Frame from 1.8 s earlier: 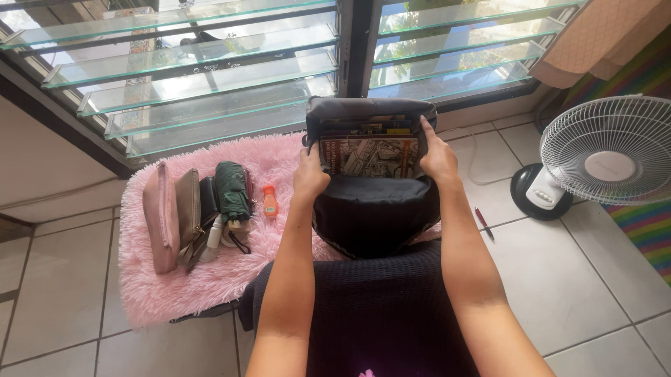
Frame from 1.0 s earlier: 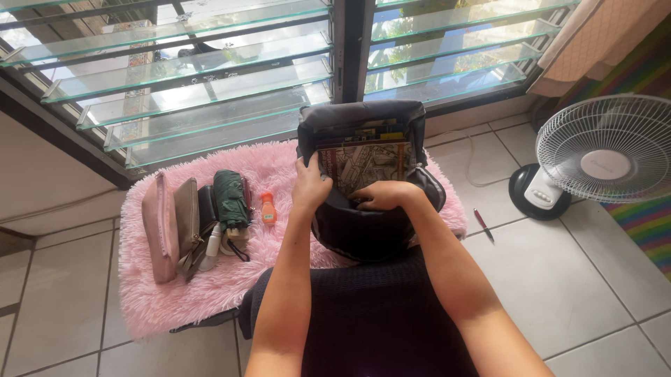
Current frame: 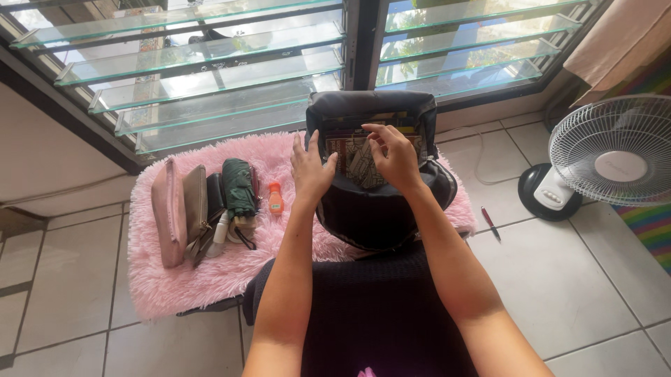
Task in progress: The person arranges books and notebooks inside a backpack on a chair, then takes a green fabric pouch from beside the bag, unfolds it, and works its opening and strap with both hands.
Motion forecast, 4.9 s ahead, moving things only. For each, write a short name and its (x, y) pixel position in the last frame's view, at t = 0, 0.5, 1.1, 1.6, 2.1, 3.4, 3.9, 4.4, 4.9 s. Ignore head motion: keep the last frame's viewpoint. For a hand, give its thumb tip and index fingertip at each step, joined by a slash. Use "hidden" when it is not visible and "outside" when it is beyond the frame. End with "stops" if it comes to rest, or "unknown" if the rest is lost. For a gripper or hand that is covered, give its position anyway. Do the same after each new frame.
dark green folding umbrella: (239, 191) (239, 191) (239, 191) (239, 191) (237, 186) (254, 150) (282, 148) stops
left hand: (335, 156)/(313, 131) (308, 156)/(288, 134) (261, 173)/(242, 154) (237, 185)/(218, 168) (248, 195)/(227, 173) (277, 172)/(238, 150) (302, 160)/(265, 144) (298, 165)/(262, 145) (295, 170)/(259, 143)
right hand: (373, 142)/(365, 125) (341, 153)/(331, 138) (301, 169)/(288, 154) (276, 179)/(265, 166) (269, 186)/(258, 174) (284, 156)/(288, 156) (292, 153)/(300, 154) (294, 155)/(297, 155) (303, 150)/(304, 154)

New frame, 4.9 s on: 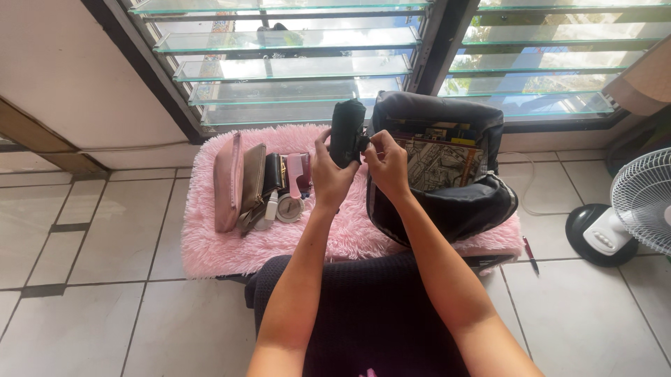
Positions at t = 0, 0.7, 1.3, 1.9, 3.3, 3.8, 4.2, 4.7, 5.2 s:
dark green folding umbrella: (347, 135) (342, 139) (339, 136) (352, 133) (348, 136) (326, 147) (321, 145) (325, 148) (310, 145)
left hand: (357, 160)/(330, 129) (348, 154)/(329, 130) (339, 151)/(334, 133) (355, 149)/(346, 138) (339, 145)/(318, 140) (329, 142)/(320, 134) (320, 140)/(313, 133) (322, 141)/(317, 135) (308, 138)/(298, 133)
right hand: (368, 143)/(368, 146) (384, 138)/(383, 141) (355, 149)/(360, 136) (353, 165)/(364, 130) (359, 167)/(371, 127) (344, 176)/(354, 136) (349, 174)/(356, 142) (352, 172)/(356, 142) (340, 183)/(337, 148)

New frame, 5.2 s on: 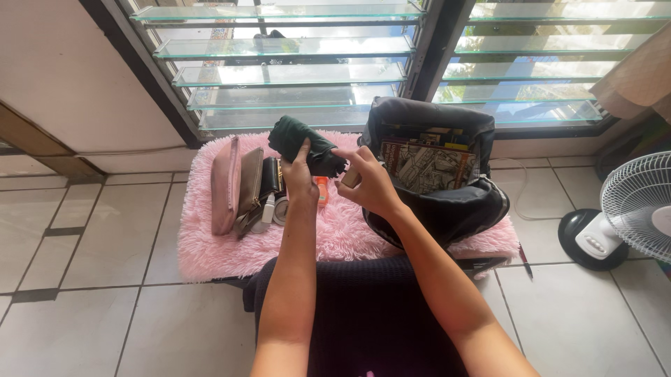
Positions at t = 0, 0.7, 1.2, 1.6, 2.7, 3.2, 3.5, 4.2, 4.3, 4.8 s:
dark green folding umbrella: (308, 148) (328, 140) (340, 141) (348, 141) (324, 148) (318, 133) (331, 149) (357, 165) (360, 163) (354, 164)
left hand: (306, 141)/(296, 136) (327, 141)/(322, 125) (301, 134)/(299, 144) (314, 136)/(306, 134) (297, 138)/(287, 132) (316, 150)/(317, 141) (345, 161)/(343, 149) (286, 135)/(280, 139) (294, 138)/(290, 145) (295, 143)/(287, 133)
right hand: (337, 185)/(335, 151) (353, 172)/(349, 146) (397, 153)/(396, 112) (392, 151)/(390, 116) (363, 166)/(368, 125) (356, 162)/(365, 128) (349, 171)/(354, 137) (393, 153)/(391, 135) (395, 148)/(396, 132) (392, 156)/(388, 136)

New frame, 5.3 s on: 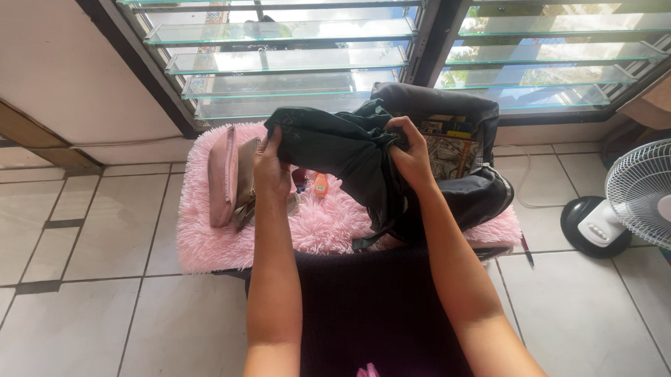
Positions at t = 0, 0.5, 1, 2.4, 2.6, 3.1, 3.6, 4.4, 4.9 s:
dark green folding umbrella: (348, 153) (350, 153) (350, 155) (328, 165) (323, 162) (327, 166) (346, 167) (352, 175) (349, 170)
left hand: (277, 130)/(281, 124) (251, 135)/(241, 126) (280, 130)/(286, 126) (283, 139)/(274, 123) (278, 142)/(269, 126) (267, 140)/(248, 124) (245, 137)/(224, 123) (298, 156)/(286, 122) (256, 136)/(254, 131)
right hand: (388, 145)/(386, 129) (392, 140)/(391, 126) (391, 144)/(388, 128) (348, 167)/(340, 143) (332, 182)/(329, 146) (347, 175)/(344, 152) (371, 161)/(368, 142) (369, 163)/(366, 145) (374, 160)/(370, 143)

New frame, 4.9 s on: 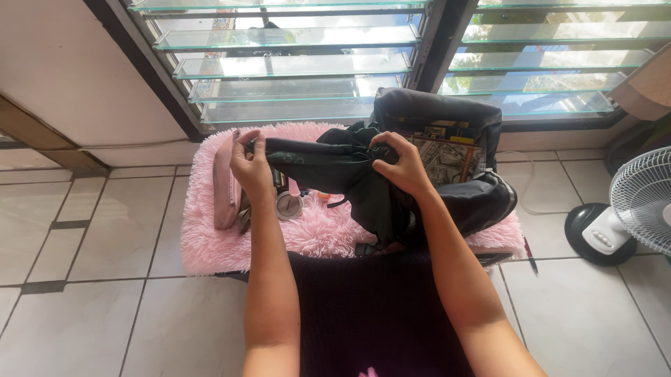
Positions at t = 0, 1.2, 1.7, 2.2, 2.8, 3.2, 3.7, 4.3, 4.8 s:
dark green folding umbrella: (352, 173) (354, 161) (362, 161) (357, 167) (360, 168) (355, 166) stops
left hand: (262, 138)/(260, 134) (251, 141)/(222, 124) (369, 174)/(356, 144) (346, 152)/(340, 144) (363, 169)/(342, 141) (318, 166)/(336, 159) (280, 152)/(296, 149) (294, 146)/(304, 138) (331, 166)/(325, 161)
right hand: (377, 163)/(373, 146) (390, 149)/(387, 135) (381, 141)/(382, 133) (373, 152)/(373, 135) (375, 146)/(377, 134) (379, 144)/(381, 132) (382, 144)/(383, 131) stops

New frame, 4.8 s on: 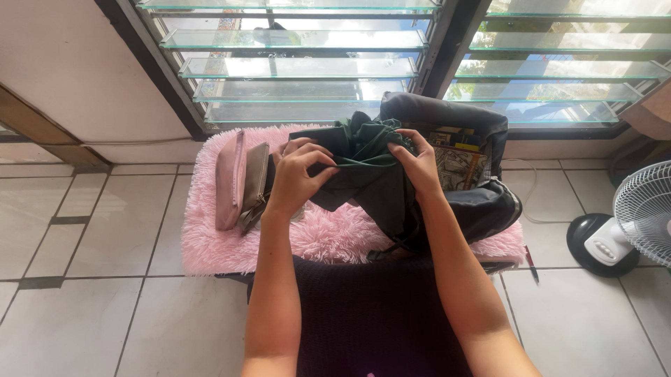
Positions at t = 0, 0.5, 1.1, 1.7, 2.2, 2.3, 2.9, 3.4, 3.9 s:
left hand: (337, 169)/(331, 163) (309, 149)/(281, 140) (298, 144)/(293, 130) (278, 156)/(272, 134) (287, 155)/(295, 147) (277, 152)/(284, 143) (366, 172)/(353, 151) (363, 171)/(356, 159) (332, 148)/(332, 142)
right hand: (391, 146)/(392, 134) (393, 144)/(394, 132) (392, 145)/(393, 133) (390, 146)/(391, 135) (388, 148)/(389, 137) (387, 148)/(388, 136) (381, 148)/(382, 139) (376, 153)/(372, 145) (381, 152)/(376, 127)

